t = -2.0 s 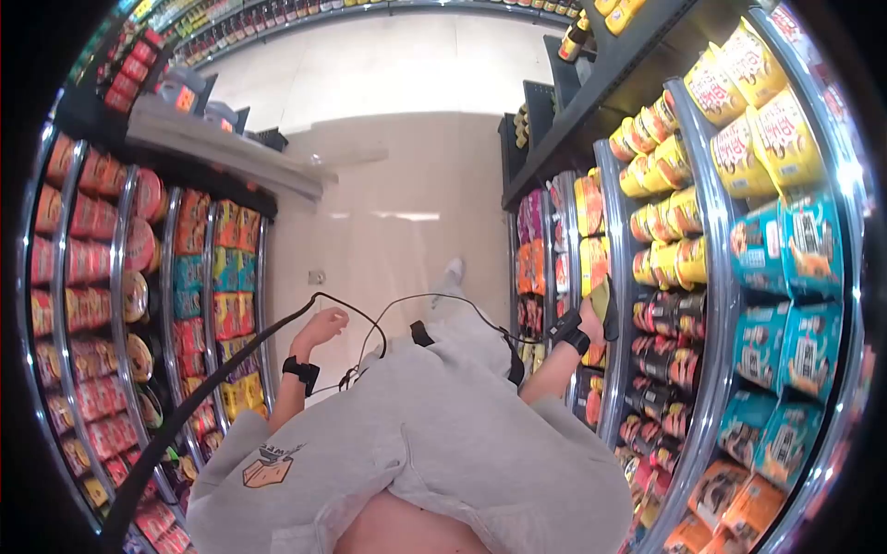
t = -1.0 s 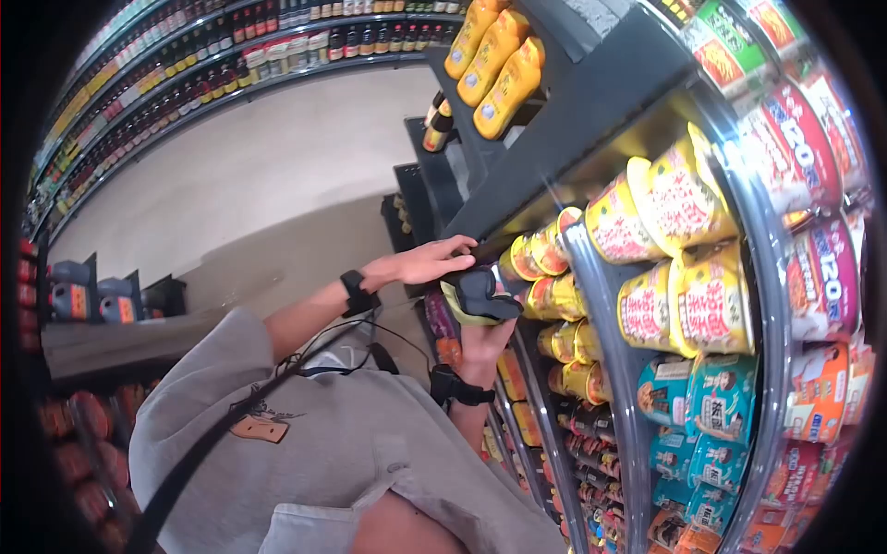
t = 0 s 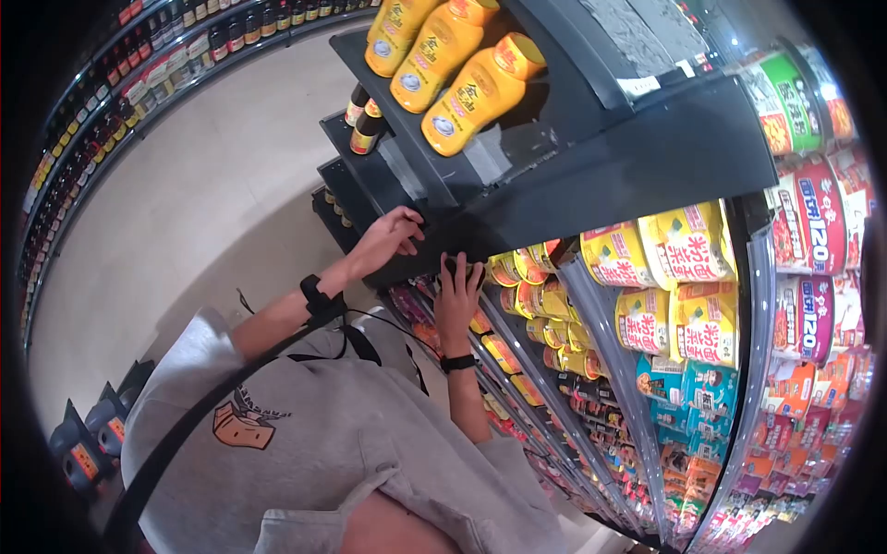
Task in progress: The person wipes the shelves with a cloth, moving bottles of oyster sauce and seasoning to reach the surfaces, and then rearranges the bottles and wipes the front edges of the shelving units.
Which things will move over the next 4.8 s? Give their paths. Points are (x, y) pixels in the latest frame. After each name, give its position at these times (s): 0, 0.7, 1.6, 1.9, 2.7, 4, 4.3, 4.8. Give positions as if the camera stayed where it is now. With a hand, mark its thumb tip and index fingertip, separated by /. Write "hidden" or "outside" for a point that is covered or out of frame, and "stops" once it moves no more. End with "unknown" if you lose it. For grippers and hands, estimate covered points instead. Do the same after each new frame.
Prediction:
yellow-green and gray cleaning cloth: (460, 269) (510, 248) (454, 285) (414, 266) (464, 183) (470, 170) (449, 182) (453, 192)
left hand: (413, 224)/(419, 223) (421, 244)/(423, 233) (448, 315)/(466, 256) (427, 256)/(424, 213) (442, 210)/(462, 179) (445, 201)/(480, 177) (429, 205)/(460, 196) (432, 200)/(456, 184)
right hand: (449, 283)/(446, 257) (506, 233)/(497, 215) (457, 274)/(483, 246) (472, 263)/(490, 231) (574, 179)/(662, 175) (576, 176)/(660, 176) (575, 178)/(658, 176) (576, 181)/(652, 174)

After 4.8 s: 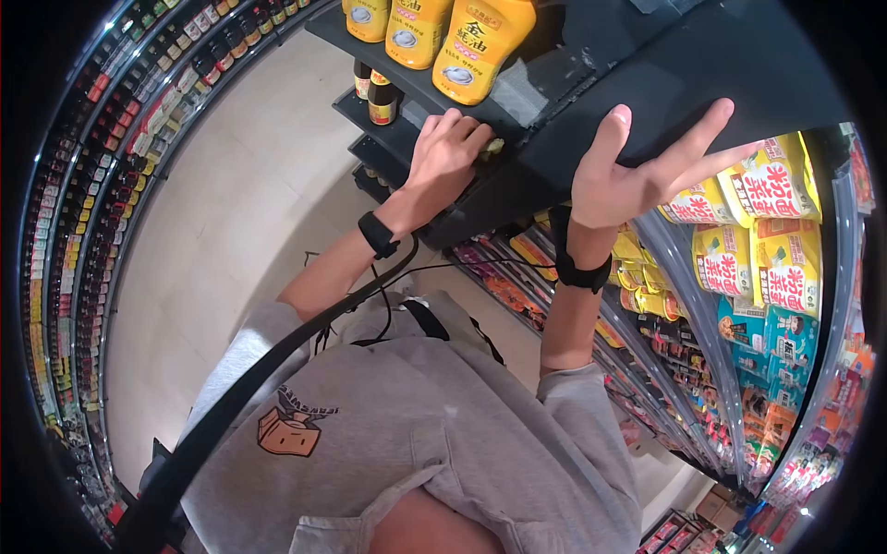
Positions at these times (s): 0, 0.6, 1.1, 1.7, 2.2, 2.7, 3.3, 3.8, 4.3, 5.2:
yellow-green and gray cleaning cloth: (488, 145) (476, 146) (480, 146) (491, 143) (455, 188) (374, 101) (377, 93) (280, 32) (331, 33) (366, 60)
left hand: (466, 159)/(488, 136) (466, 169)/(489, 140) (469, 170)/(492, 130) (470, 161)/(498, 119) (445, 205)/(482, 165) (398, 102)/(376, 84) (395, 98)/(384, 84) (289, 19)/(292, 29) (356, 42)/(339, 26) (385, 77)/(381, 50)
right hand: (627, 113)/(719, 95) (625, 107)/(718, 95) (628, 107)/(717, 97) (624, 112)/(719, 96) (617, 110)/(706, 94) (616, 113)/(712, 102) (622, 111)/(715, 114) (629, 125)/(715, 130) (631, 139)/(716, 145) (632, 125)/(714, 128)

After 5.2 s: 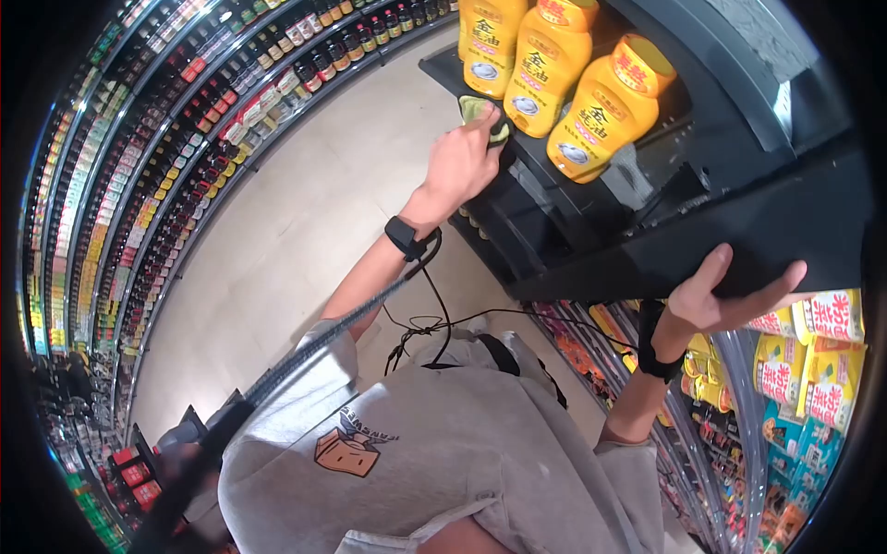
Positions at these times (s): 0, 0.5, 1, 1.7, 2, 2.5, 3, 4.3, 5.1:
yellow-green and gray cleaning cloth: (484, 119) (508, 147) (578, 227) (519, 238) (409, 237) (270, 237) outside (663, 449) (695, 20)
left hand: (502, 141)/(499, 111) (513, 167)/(520, 141) (576, 264)/(609, 232) (526, 252)/(523, 244) (382, 181)/(391, 191) (238, 223)/(246, 226) (183, 529)/(285, 540) (825, 386)/(810, 336) (782, 41)/outside
right hand: (728, 244)/(797, 261) (726, 240)/(796, 252) (727, 242)/(798, 253) (729, 254)/(802, 261) (726, 254)/(797, 256) (730, 248)/(791, 251) (720, 244)/(779, 241) (388, 319)/(391, 259) (512, 388)/(514, 329)

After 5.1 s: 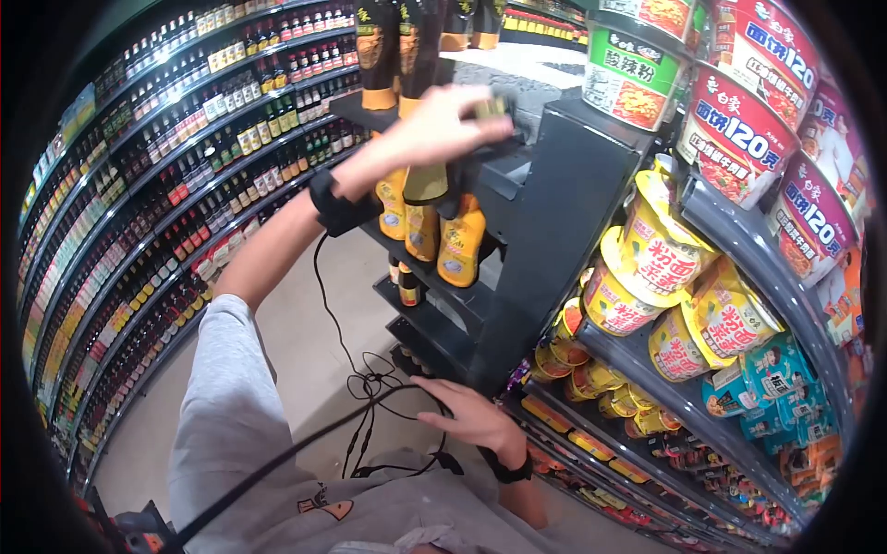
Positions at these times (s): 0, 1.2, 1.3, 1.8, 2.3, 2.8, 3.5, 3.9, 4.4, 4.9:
yellow-green and gray cleaning cloth: (457, 152) (460, 199) (461, 194) (473, 243) (474, 238) (476, 248) (462, 273) (457, 286) stops
left hand: (503, 129)/(485, 120) (493, 235)/(504, 211) (503, 227)/(511, 196) (489, 278)/(498, 260) (488, 277)/(502, 250) (479, 264)/(476, 238) (497, 281)/(499, 259) (489, 309)/(488, 290) (489, 321)/(485, 295) (480, 303)/(489, 290)
right hand: (421, 417)/(417, 378) (410, 440)/(406, 408) (410, 439)/(405, 406) (514, 364)/(512, 339) (521, 201)/(559, 153) (509, 211)/(556, 160) (509, 205)/(534, 161) (506, 202)/(540, 160) (511, 200)/(533, 161) (513, 204)/(536, 162)

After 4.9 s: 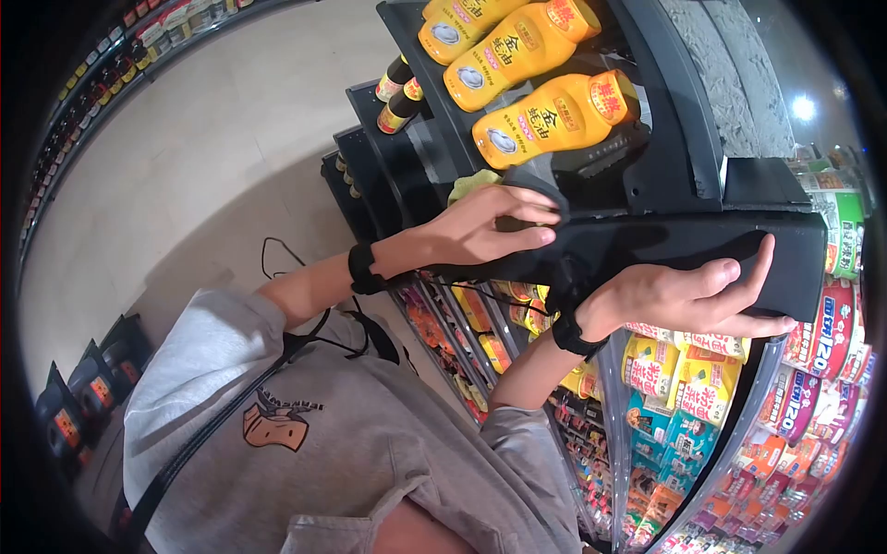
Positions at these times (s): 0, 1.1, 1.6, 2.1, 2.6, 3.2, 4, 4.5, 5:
yellow-green and gray cleaning cloth: (510, 194) (481, 205) (502, 218) (514, 241) (414, 241) (330, 369) (288, 336) (321, 298) (436, 197)
left hand: (543, 238)/(551, 218) (479, 252)/(489, 238) (514, 265)/(535, 256) (521, 244)/(548, 236) (437, 245)/(444, 237) (334, 371)/(347, 366) (215, 343)/(248, 326) (189, 182)/(210, 160) (210, 93)/(223, 83)
right hand: (739, 262)/(772, 235) (733, 259)/(755, 223) (723, 246)/(752, 224) (720, 243)/(751, 226) (722, 242)/(756, 233) (371, 330)/(364, 306) (314, 348)/(308, 324) (347, 318)/(344, 293) (426, 200)/(449, 198)

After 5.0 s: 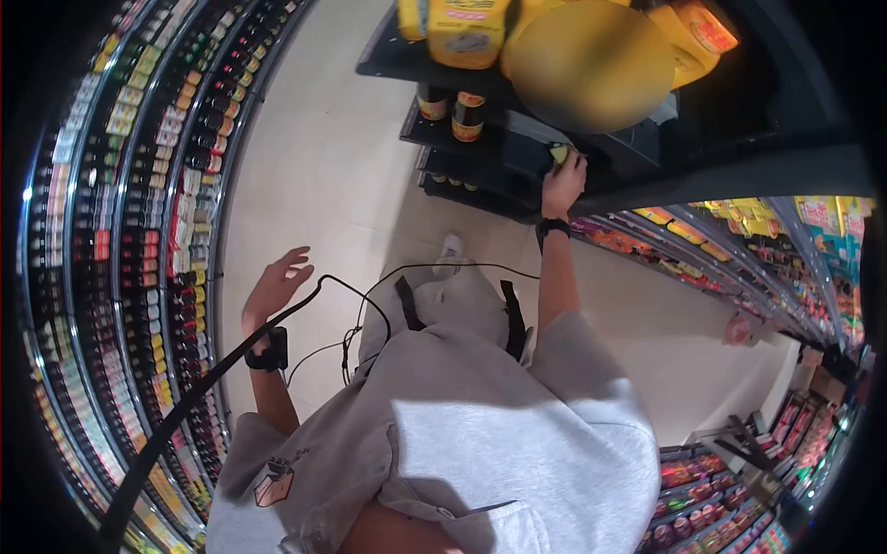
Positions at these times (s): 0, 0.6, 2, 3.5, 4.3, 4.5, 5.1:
yellow-green and gray cleaning cloth: (560, 155) (520, 161) (500, 155) (555, 191) (549, 198) (552, 205) (663, 188)
left hand: (311, 269)/(307, 249) (341, 212)/(345, 196) (331, 233)/(338, 222) (345, 246)/(344, 232) (337, 244)/(334, 230) (336, 240)/(331, 226) (349, 249)/(346, 236)
right hand: (555, 164)/(570, 148) (515, 167)/(523, 151) (499, 167)/(499, 144) (547, 203)/(559, 185) (570, 198)/(559, 181) (571, 205)/(561, 192) (648, 188)/(683, 182)

